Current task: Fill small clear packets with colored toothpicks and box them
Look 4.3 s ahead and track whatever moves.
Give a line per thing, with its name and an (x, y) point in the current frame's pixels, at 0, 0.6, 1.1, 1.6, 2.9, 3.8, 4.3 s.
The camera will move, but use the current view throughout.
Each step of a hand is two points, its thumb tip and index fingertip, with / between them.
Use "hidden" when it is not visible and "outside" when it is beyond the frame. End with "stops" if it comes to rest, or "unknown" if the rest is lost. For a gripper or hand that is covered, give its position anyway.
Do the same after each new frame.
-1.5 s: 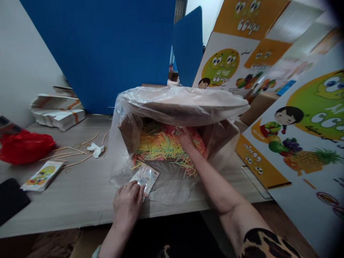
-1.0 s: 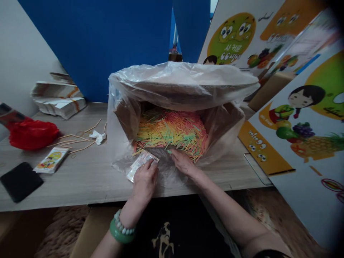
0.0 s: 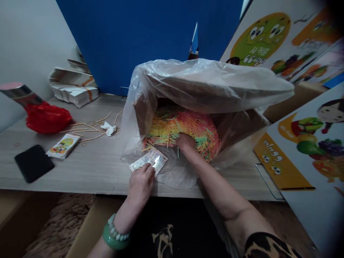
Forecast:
small clear printed packet: (146, 162) (145, 163) (138, 158) hidden (163, 160) (167, 162) (158, 167)
bunch of green toothpicks: hidden (183, 162) (186, 166) (185, 165) (189, 154) (169, 164) (159, 169)
left hand: (153, 171)/(154, 171) (177, 162)/(175, 150) (151, 161)/(150, 157) unknown
right hand: (178, 140)/(177, 139) (177, 162)/(175, 162) (179, 167)/(176, 165) (179, 166)/(175, 163) (186, 144)/(185, 146) (167, 153)/(166, 157) (165, 162)/(167, 164)

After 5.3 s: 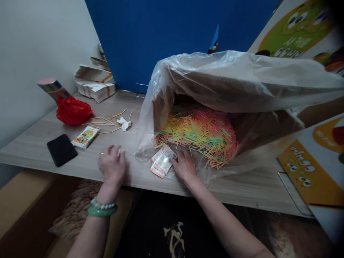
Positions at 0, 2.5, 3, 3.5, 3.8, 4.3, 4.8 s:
small clear printed packet: (118, 153) (112, 159) stops
left hand: (124, 152)/(124, 148) (170, 154)/(169, 154) (170, 157)/(168, 156) (170, 160)/(169, 157) (176, 164)/(173, 161) (176, 168)/(174, 168) (175, 169)/(173, 167)

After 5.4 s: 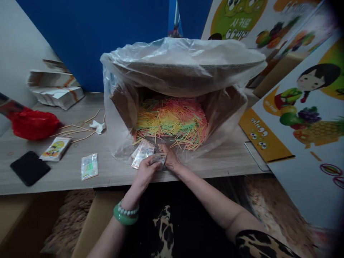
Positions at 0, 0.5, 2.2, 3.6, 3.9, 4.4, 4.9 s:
small clear printed packet: (157, 160) (165, 155) (155, 151) hidden (96, 155) (94, 159) (94, 159)
small clear printed packet: hidden hidden hidden hidden (144, 155) (149, 155) (163, 157)
left hand: (161, 161)/(162, 159) (165, 157)/(169, 155) (161, 156)/(154, 163) unknown

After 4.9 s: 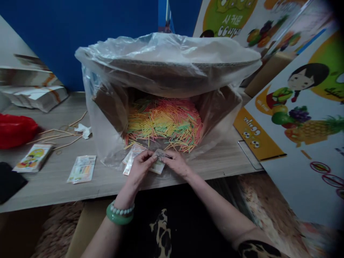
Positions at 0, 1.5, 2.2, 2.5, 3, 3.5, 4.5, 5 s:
small clear printed packet: (157, 162) (179, 164) (180, 164) (175, 171) (150, 156) (144, 157) stops
bunch of orange and yellow toothpicks: hidden hidden hidden (178, 129) (159, 149) (158, 149) (154, 146) (142, 148)
left hand: (159, 157)/(157, 159) (179, 165)/(181, 166) (181, 169)/(184, 168) (174, 171)/(180, 171) (155, 156)/(159, 154) (146, 152)/(144, 151) unknown
right hand: (161, 159)/(165, 161) (190, 150)/(187, 149) (179, 142)/(178, 143) (175, 135)/(173, 136) (155, 150)/(152, 149) (155, 151)/(153, 149) (154, 135)/(155, 136) (143, 139)/(143, 141)

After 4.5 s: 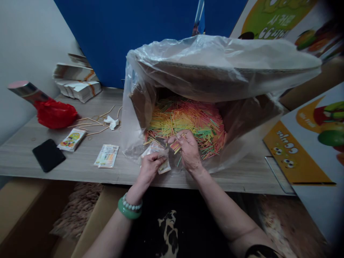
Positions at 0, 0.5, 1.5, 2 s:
small clear printed packet: (163, 153) (163, 152) (151, 166) (110, 158)
bunch of orange and yellow toothpicks: (176, 146) (166, 146) hidden hidden
right hand: (177, 136)/(178, 137) (168, 138)/(167, 140) (159, 165)/(159, 169) (157, 156)/(162, 145)

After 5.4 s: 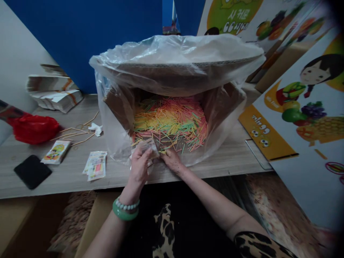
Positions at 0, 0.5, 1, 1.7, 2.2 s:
small clear printed packet: (149, 150) (167, 162) (147, 152) (149, 157) (147, 161)
bunch of yellow toothpicks: (163, 152) (161, 154) (158, 157) (165, 152) (165, 154)
left hand: (154, 150)/(155, 143) (163, 163)/(169, 164) (151, 155)/(154, 157) (153, 156)/(153, 154) (153, 159)/(151, 156)
right hand: (160, 154)/(157, 154) (153, 160)/(152, 160) (159, 159)/(152, 154) (160, 155)/(159, 151) (160, 157)/(158, 156)

